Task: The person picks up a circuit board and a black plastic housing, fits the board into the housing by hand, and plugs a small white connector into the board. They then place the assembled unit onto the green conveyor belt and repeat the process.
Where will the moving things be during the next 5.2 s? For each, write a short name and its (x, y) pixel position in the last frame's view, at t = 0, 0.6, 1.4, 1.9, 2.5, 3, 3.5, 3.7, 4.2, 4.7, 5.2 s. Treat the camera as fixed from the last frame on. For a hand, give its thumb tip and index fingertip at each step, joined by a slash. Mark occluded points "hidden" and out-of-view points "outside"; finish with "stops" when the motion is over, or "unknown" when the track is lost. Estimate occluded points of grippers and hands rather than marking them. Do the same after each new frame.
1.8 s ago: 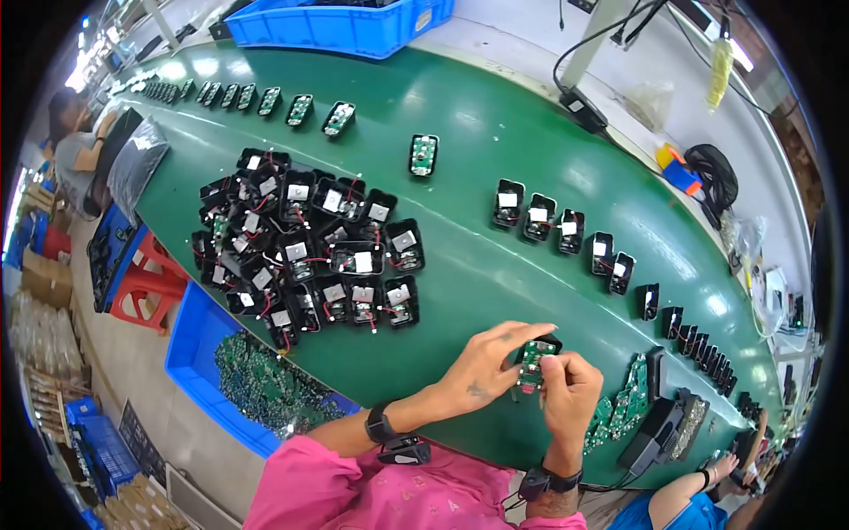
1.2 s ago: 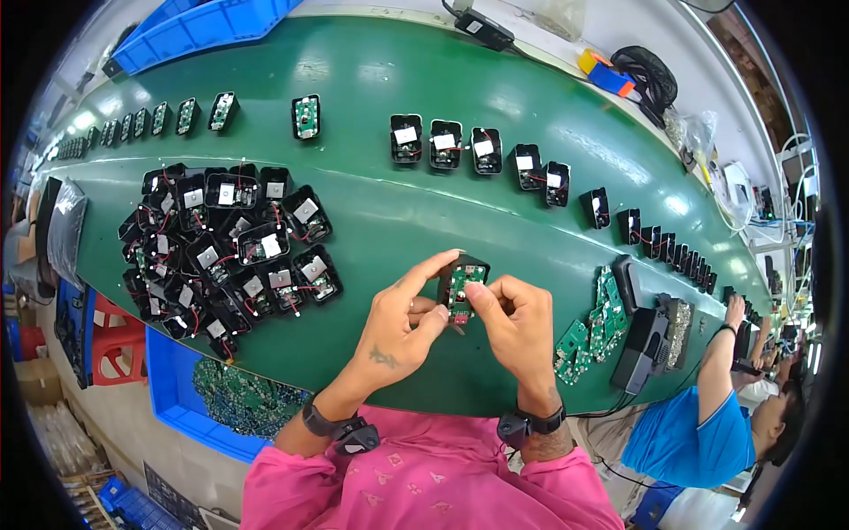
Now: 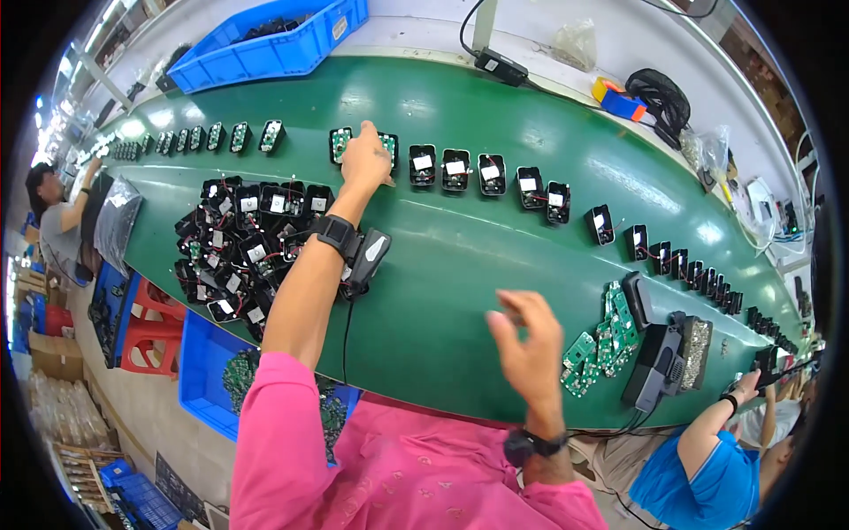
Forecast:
black plastic housing: (386, 150) (372, 148) (353, 145) stops
green circuit board: (386, 148) (372, 146) (353, 144) stops
black plastic housing: (422, 166) (435, 170) (495, 297) (493, 310) (481, 303) (487, 314) (499, 306) (511, 309) (521, 316) (520, 315) (509, 316)
green circuit board: (580, 350) (580, 350) (573, 341) (574, 319) (515, 313) (511, 321) (511, 328) (514, 332) (513, 329) (505, 328) (503, 330)
left hand: (372, 139)/(367, 131) (398, 181)/(409, 128) (466, 319)/(466, 258) (500, 345)/(509, 326) (505, 323)/(495, 297) (509, 339)/(497, 295) (509, 345)/(491, 283) (513, 355)/(504, 286) (508, 344)/(509, 292) stops
right hand: (498, 317)/(502, 297) (584, 375)/(591, 341) (578, 356)/(574, 330) (571, 336)/(578, 329) (513, 341)/(519, 322) (519, 342)/(522, 326) (520, 350)/(520, 332) (525, 348)/(521, 333) (515, 334)/(521, 319) (510, 333)/(512, 325) (512, 335)/(510, 328)

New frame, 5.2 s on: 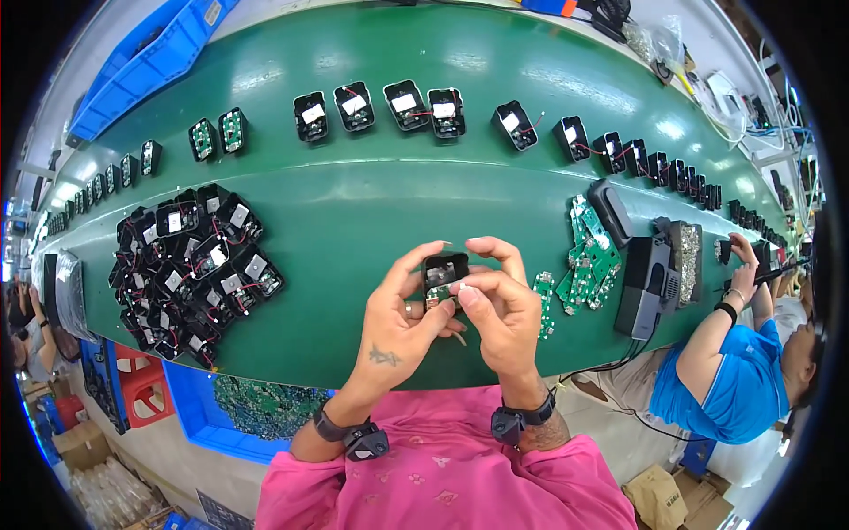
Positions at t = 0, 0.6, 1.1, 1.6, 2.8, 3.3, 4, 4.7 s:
black plastic housing: (444, 277) (445, 285) (443, 290) (445, 278) (413, 218) (408, 228) (404, 239) (396, 225)
green circuit board: (440, 295) (452, 300) (445, 309) (452, 285) (415, 233) (407, 230) (405, 240) (397, 229)
left hand: (452, 302)/(437, 243) (438, 319)/(443, 249) (437, 323)/(453, 257) (439, 296)/(441, 245) (394, 231)/(397, 176) (378, 215)/(380, 185) (373, 226)/(379, 202) (361, 217)/(362, 194)
right hand: (459, 294)/(455, 286) (466, 318)/(474, 317) (465, 323)/(473, 323) (460, 292)/(467, 296) (415, 225)/(434, 245) (397, 214)/(405, 201) (395, 228)/(388, 186) (383, 218)/(377, 184)

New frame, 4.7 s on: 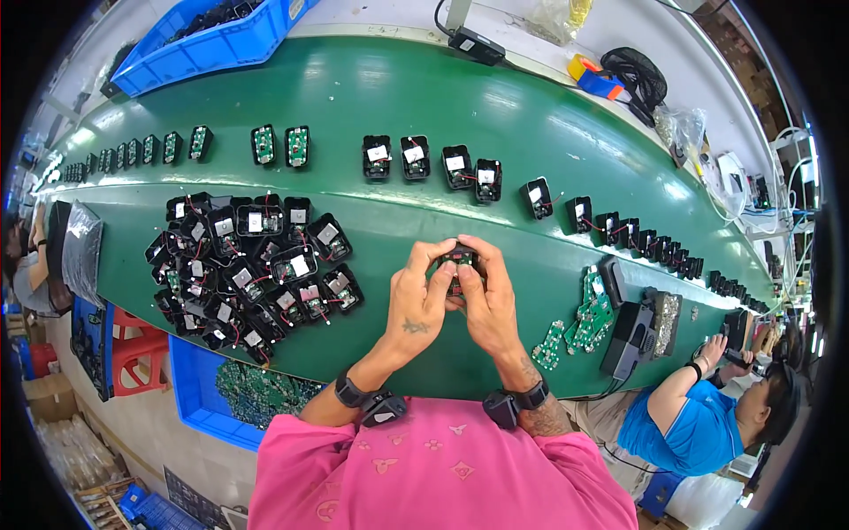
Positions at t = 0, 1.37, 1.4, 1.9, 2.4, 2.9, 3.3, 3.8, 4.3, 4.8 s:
black plastic housing: (459, 269) (318, 139) stops
green circuit board: (459, 272) (317, 137) stops
black plastic housing: (415, 158) (399, 159) (399, 160) (415, 151) (435, 145) (292, 125) (155, 133) (173, 193) stops
black plastic housing: (458, 167) (458, 167) (458, 167) (458, 167) (454, 170) (443, 152) (166, 159) (140, 247) (149, 273) hidden
black plastic housing: (487, 180) (487, 180) (487, 180) (487, 180) (476, 181) (480, 176) (474, 153) (414, 169) (423, 172) (419, 177)
black plastic housing: (537, 199) (537, 199) (537, 199) (537, 199) (522, 183) (508, 169) (496, 158) (445, 172) (457, 175) (452, 183)
left hand: (450, 265)/(450, 245) (372, 184)/(395, 117) (379, 186)/(402, 121) (439, 200)/(439, 124) (450, 201)/(454, 148) (441, 177)/(450, 129) (185, 159)/(152, 124) (158, 246)/(135, 238) (148, 259)/(157, 253) (157, 210)/(147, 200)
right hand: (464, 268)/(461, 240) (533, 365)/(562, 335) (530, 365)/(558, 336) (518, 326)/(535, 301) (463, 196)/(497, 161) (473, 188)/(495, 162) (465, 162)/(482, 147) (415, 179)/(427, 169) (425, 185)/(438, 167) (420, 190)/(437, 163)

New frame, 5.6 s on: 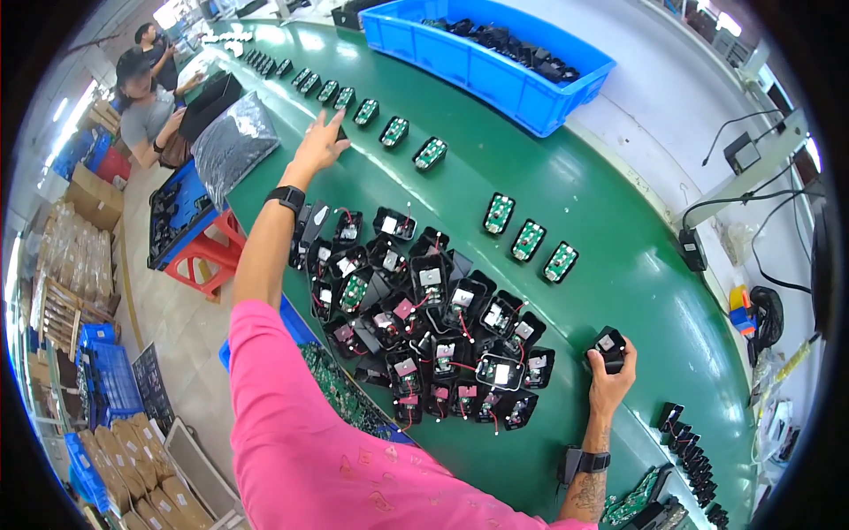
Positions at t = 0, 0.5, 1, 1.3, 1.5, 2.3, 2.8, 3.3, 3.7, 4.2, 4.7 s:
black plastic housing: (340, 134) (369, 192) (368, 196) (368, 196) (368, 196) (368, 196) (368, 196) (368, 196) (368, 196) hidden hidden
black plastic housing: (608, 344) (610, 350) (564, 397) (503, 448) (490, 458) (343, 238) (354, 239) (348, 258) hidden hidden hidden
black plastic housing: (614, 360) (614, 365) (574, 403) (520, 448) (512, 453) (533, 465) (521, 436) (483, 385) (382, 242) (385, 200) (389, 218)
left hand: (341, 136)/(341, 114) (354, 209)/(383, 195) (359, 250)/(373, 219) (475, 481)/(500, 429) (478, 475)/(496, 426) (344, 255)/(346, 209) (365, 255)/(359, 201) (457, 400)/(487, 371) (371, 241)/(376, 221) (384, 188)/(389, 184) (393, 211)/(398, 202)
right hand: (593, 351)/(617, 339) (595, 353)/(618, 341) (548, 413)/(576, 390) (491, 461)/(517, 429) (480, 466)/(500, 433) (534, 471)/(532, 437) (521, 438)/(522, 411) (484, 407)/(486, 367) (565, 434)/(564, 417) (594, 459)/(594, 449) (591, 458)/(591, 448)

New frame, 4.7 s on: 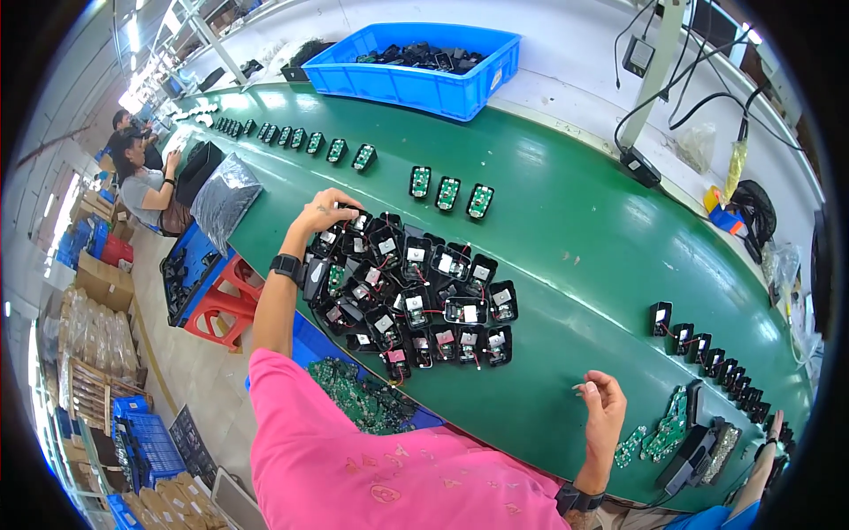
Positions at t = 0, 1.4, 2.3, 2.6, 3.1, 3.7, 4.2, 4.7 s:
black plastic housing: (659, 318) (630, 348) (578, 380) (580, 376) (599, 372) (605, 380) (615, 365) (613, 367)
green circuit board: hidden (631, 437) (600, 392) (589, 390) (589, 379) (592, 384) (606, 380) (600, 383)
left hand: (356, 214)/(360, 207) (628, 375)/(642, 346) (577, 394)/(577, 395) (574, 391)/(583, 388) (589, 384)/(597, 351) (600, 391)/(605, 359) (595, 382)/(615, 343) (589, 387)/(616, 351)
right hand: (591, 386)/(589, 377) (618, 442)/(638, 430) (606, 399)/(599, 386) (598, 396)/(598, 377) (595, 390)/(609, 373) (604, 384)/(605, 377) (608, 394)/(613, 395) (602, 400)/(608, 397)

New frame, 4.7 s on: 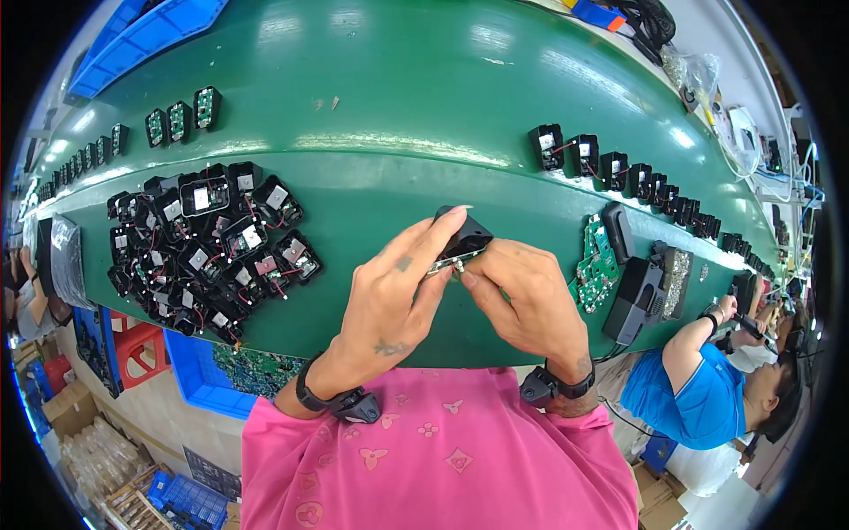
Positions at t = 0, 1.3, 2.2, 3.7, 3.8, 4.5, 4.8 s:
black plastic housing: (460, 235) (442, 234) (454, 239) (341, 105) (339, 99) (380, 90) (380, 90)
green circuit board: (454, 261) (468, 233) (454, 242) (339, 105) (338, 97) (381, 89) (381, 89)
black plastic housing: (548, 146) (548, 146) (548, 146) (548, 146) (548, 146) (494, 148) (494, 235)
green circuit board: (549, 320) (549, 320) (549, 320) hidden hidden (548, 317) (563, 275)
left hand: (442, 269)/(457, 208) (454, 253)/(465, 197) (437, 246)/(442, 197) (327, 98)/(330, 85) (323, 91)/(325, 78) (526, 173)/(532, 149) (526, 246)/(526, 249)
right hand: (468, 282)/(476, 275) (486, 234)/(485, 239) (464, 244)/(475, 261) (476, 208)/(484, 180) (497, 213)/(503, 191) (538, 328)/(548, 316) (556, 272)/(554, 261)

